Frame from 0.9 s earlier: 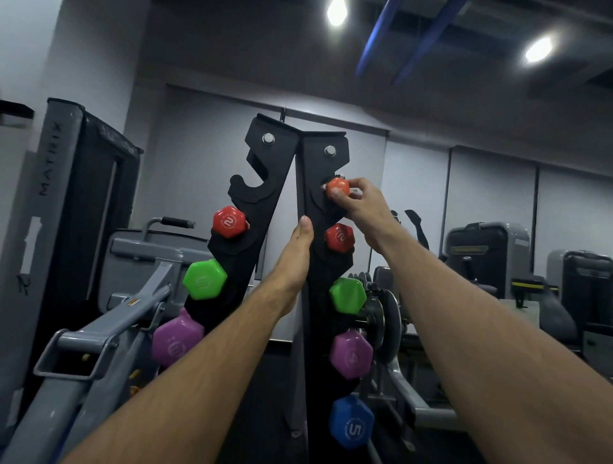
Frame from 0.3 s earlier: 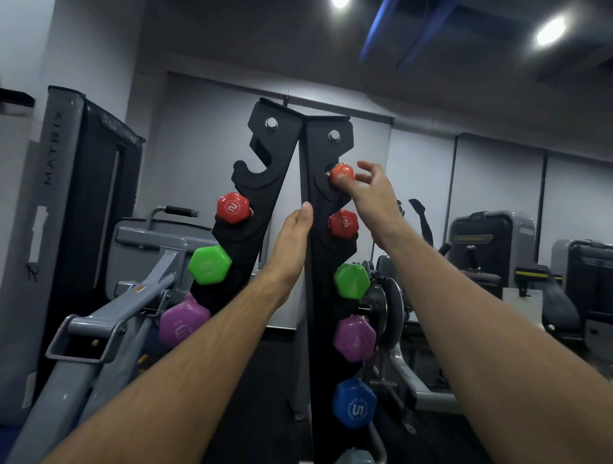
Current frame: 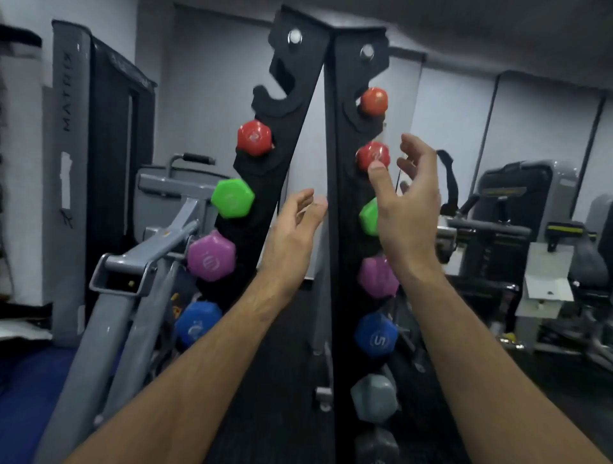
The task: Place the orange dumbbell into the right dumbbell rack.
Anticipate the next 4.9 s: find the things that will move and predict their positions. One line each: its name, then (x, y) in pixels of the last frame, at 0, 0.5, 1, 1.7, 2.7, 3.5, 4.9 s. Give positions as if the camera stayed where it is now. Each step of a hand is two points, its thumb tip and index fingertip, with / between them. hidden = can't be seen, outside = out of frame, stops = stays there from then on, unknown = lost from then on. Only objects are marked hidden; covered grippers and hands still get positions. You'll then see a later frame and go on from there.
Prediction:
small orange dumbbell: hidden outside outside outside (247, 346) (233, 15) (277, 63)
left hand: (323, 198)/(319, 189) outside outside outside (254, 373)/(234, 358) (258, 39)/(227, 30) (296, 75)/(276, 69)
right hand: (376, 160)/(402, 136) outside outside outside (286, 302)/(268, 319) (256, 158)/(286, 143) (269, 170)/(293, 152)

